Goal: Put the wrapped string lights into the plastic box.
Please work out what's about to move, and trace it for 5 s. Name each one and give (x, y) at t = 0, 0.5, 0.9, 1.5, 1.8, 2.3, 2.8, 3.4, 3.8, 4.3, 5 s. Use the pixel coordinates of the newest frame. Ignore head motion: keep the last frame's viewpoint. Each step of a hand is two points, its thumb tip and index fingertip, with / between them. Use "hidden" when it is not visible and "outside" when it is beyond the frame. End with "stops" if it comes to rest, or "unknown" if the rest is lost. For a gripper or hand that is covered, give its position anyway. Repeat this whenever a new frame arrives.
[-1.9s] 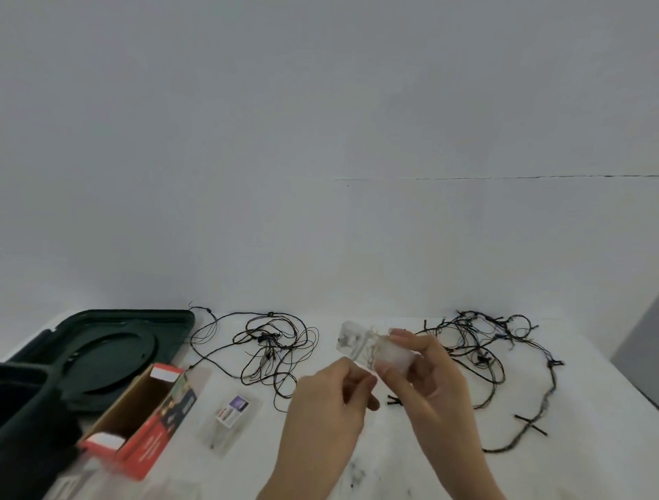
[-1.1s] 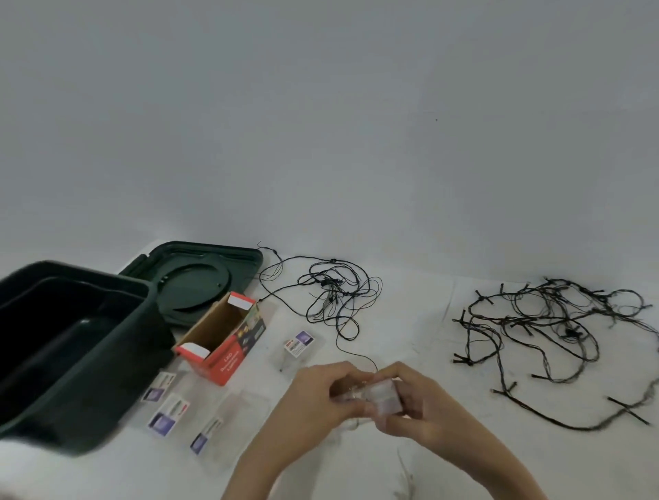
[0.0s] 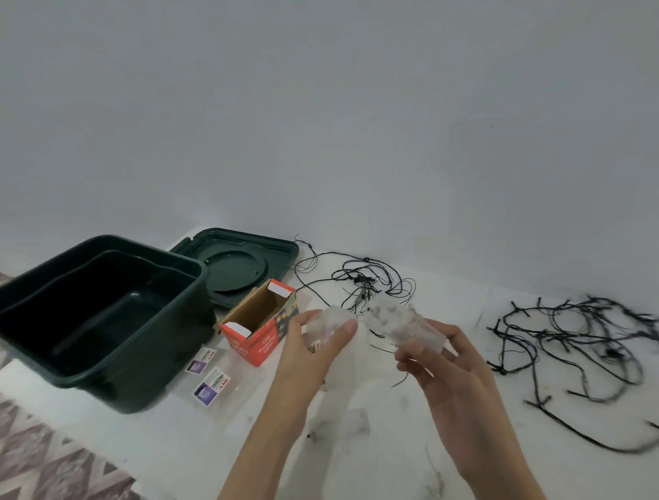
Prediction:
string lights with clear battery pack: (404, 324) (491, 313) (523, 318) (507, 330) (523, 329) (518, 338) (519, 338) (534, 341) (525, 332) (530, 333) (530, 345)
clear plastic box with purple label: (329, 328) (445, 321) (489, 318) (487, 322) (512, 331) (523, 339) (528, 336) (555, 341) (542, 333) (548, 335) (552, 351)
left hand: (360, 316)/(329, 302) (422, 283)/(426, 270) (455, 281)/(457, 268) (461, 288)/(462, 272) (489, 291)/(493, 281) (498, 299)/(496, 283) (498, 293)/(490, 280) (520, 299)/(502, 284) (533, 303)/(518, 286) (524, 293)/(511, 283) (526, 305)/(511, 298)
right hand: (401, 356)/(410, 332) (479, 335)/(505, 316) (510, 334)/(534, 320) (497, 351)/(517, 344) (530, 338)/(545, 330) (546, 357)/(537, 334) (565, 368)/(524, 357) (596, 384)/(551, 322) (545, 357)/(520, 322) (568, 363)/(531, 341) (589, 372)/(597, 354)

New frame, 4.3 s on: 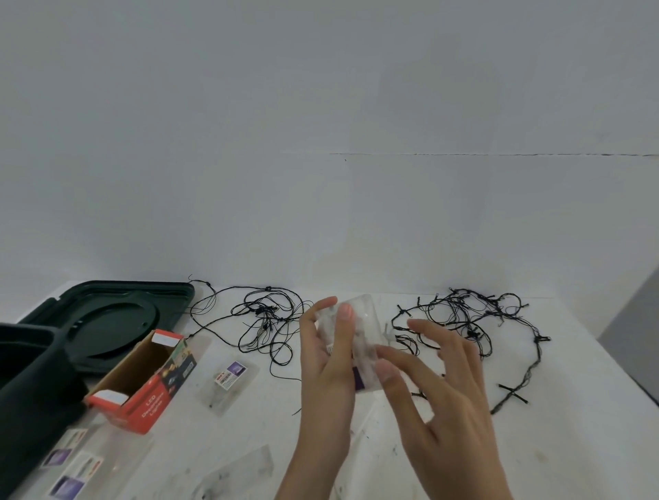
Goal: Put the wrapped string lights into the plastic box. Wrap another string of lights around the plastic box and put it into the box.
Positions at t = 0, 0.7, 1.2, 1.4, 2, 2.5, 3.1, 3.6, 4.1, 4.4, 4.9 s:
string lights with clear battery pack: (361, 341) (371, 351) (365, 354) (366, 353) (377, 349) (374, 347) (371, 373) (307, 409) (256, 391) (251, 378) (243, 387)
clear plastic box with purple label: (356, 343) (365, 354) (361, 356) (362, 357) (372, 353) (372, 351) (377, 373) (309, 409) (258, 388) (252, 376) (244, 386)
left hand: (349, 308)/(350, 298) (355, 317)/(355, 311) (350, 317)/(354, 316) (352, 316)/(356, 315) (365, 316)/(353, 307) (356, 310)/(359, 303) (382, 397)/(386, 327) (312, 422)/(307, 369) (262, 396)/(247, 368) (256, 388)/(240, 367) (295, 408)/(292, 381)
right hand: (383, 362)/(366, 347) (417, 361)/(417, 346) (395, 387)/(382, 383) (398, 380)/(384, 362) (424, 366)/(405, 341) (403, 398)/(399, 320) (392, 409)/(389, 314) (330, 432)/(313, 348) (345, 408)/(333, 369) (350, 412)/(339, 377) (368, 428)/(338, 394)

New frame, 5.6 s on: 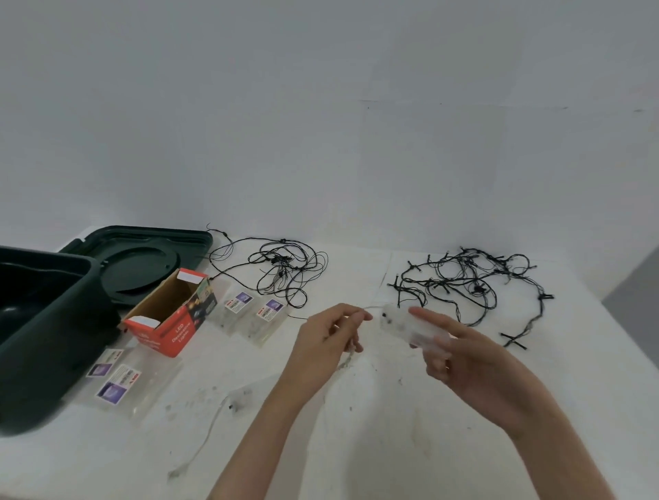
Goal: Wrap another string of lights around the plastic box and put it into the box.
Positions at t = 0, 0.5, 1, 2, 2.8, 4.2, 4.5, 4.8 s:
string lights with clear battery pack: (414, 329) (415, 277) (404, 401) (408, 331) (409, 361) (449, 296) (475, 272) (444, 334)
left hand: (359, 314)/(373, 319) (402, 348)/(420, 353) (367, 309)/(375, 336) (381, 343)/(396, 348) (382, 336)/(400, 340) (388, 353)/(401, 369) (400, 364)/(419, 373) (400, 312)/(416, 324)
right hand: (444, 351)/(405, 317) (433, 298)/(419, 283) (427, 415)/(417, 383) (435, 363)/(421, 324) (434, 378)/(421, 351) (457, 315)/(474, 303) (476, 292)/(488, 279) (457, 338)/(435, 325)

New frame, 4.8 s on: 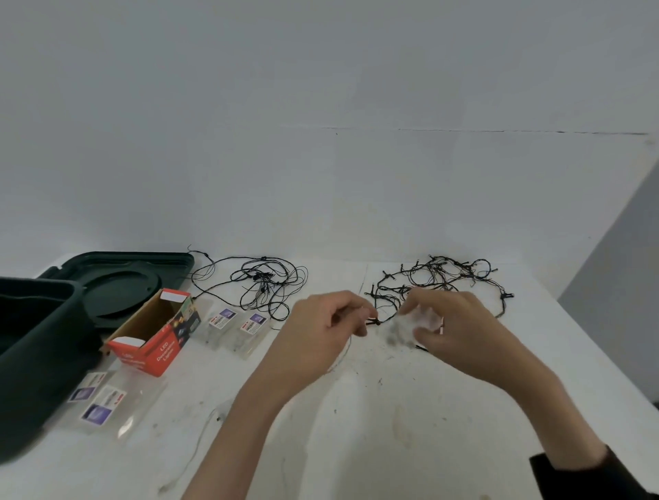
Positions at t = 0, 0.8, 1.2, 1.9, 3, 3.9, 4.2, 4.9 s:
string lights with clear battery pack: (409, 327) (409, 254) (397, 333) (416, 253) (388, 302) (411, 300) (401, 330) (443, 240)
left hand: (369, 309)/(383, 317) (377, 324)/(387, 329) (384, 318)/(391, 328) (372, 307)/(395, 322) (374, 322)/(380, 341) (396, 297)/(399, 306) (387, 289)/(398, 297) (382, 317)/(395, 319)
right hand: (422, 331)/(402, 321) (416, 265)/(420, 253) (408, 333)/(389, 327) (428, 264)/(433, 250) (407, 319)/(406, 297) (408, 313)/(404, 297) (424, 343)/(412, 314) (444, 253)/(449, 243)

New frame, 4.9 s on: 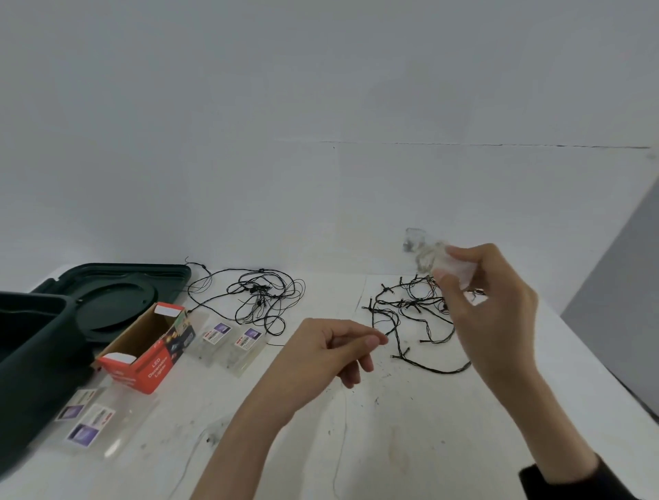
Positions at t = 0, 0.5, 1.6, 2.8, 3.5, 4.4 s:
string lights with clear battery pack: (438, 259) (379, 328) (415, 293) (382, 329) (382, 310) (374, 356)
left hand: (375, 338)/(388, 341) (349, 331)/(363, 336) (329, 346)/(340, 349) (402, 420)/(407, 418) (313, 277)/(331, 290) (324, 253)/(334, 266)
right hand: (439, 272)/(444, 262) (395, 341)/(392, 321) (426, 300)/(419, 292) (387, 335)/(386, 324) (392, 318)/(389, 304) (390, 355)/(382, 341)

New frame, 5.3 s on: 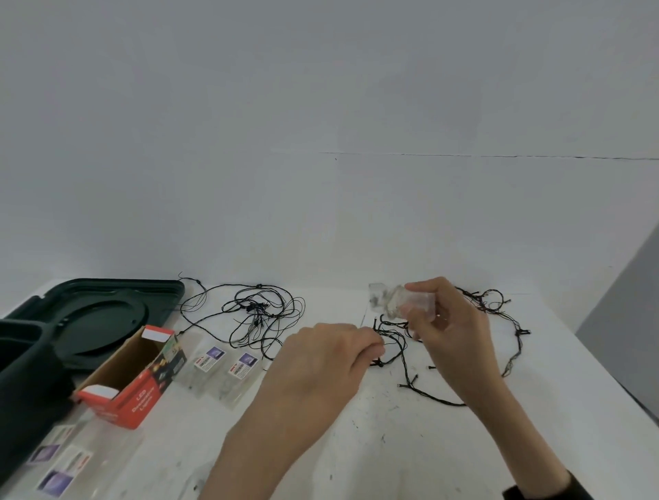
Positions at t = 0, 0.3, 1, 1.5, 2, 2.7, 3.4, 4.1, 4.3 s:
string lights with clear battery pack: (402, 302) (362, 370) (372, 329) (383, 321) (378, 372) (383, 347) (397, 382) (370, 390) (359, 394)
left hand: (389, 332)/(389, 337) (370, 304)/(371, 319) (361, 347)/(377, 348) (373, 372)/(387, 360) (365, 341)/(367, 352) (371, 369)/(384, 374) (396, 374)/(391, 374) (381, 381)/(371, 376) (363, 381)/(352, 363)
right hand: (405, 308)/(406, 299) (376, 370)/(369, 355) (380, 336)/(380, 322) (379, 330)/(390, 319) (377, 382)/(377, 369) (391, 351)/(392, 341) (381, 380)/(380, 372) (368, 402)/(366, 382) (356, 405)/(355, 387)

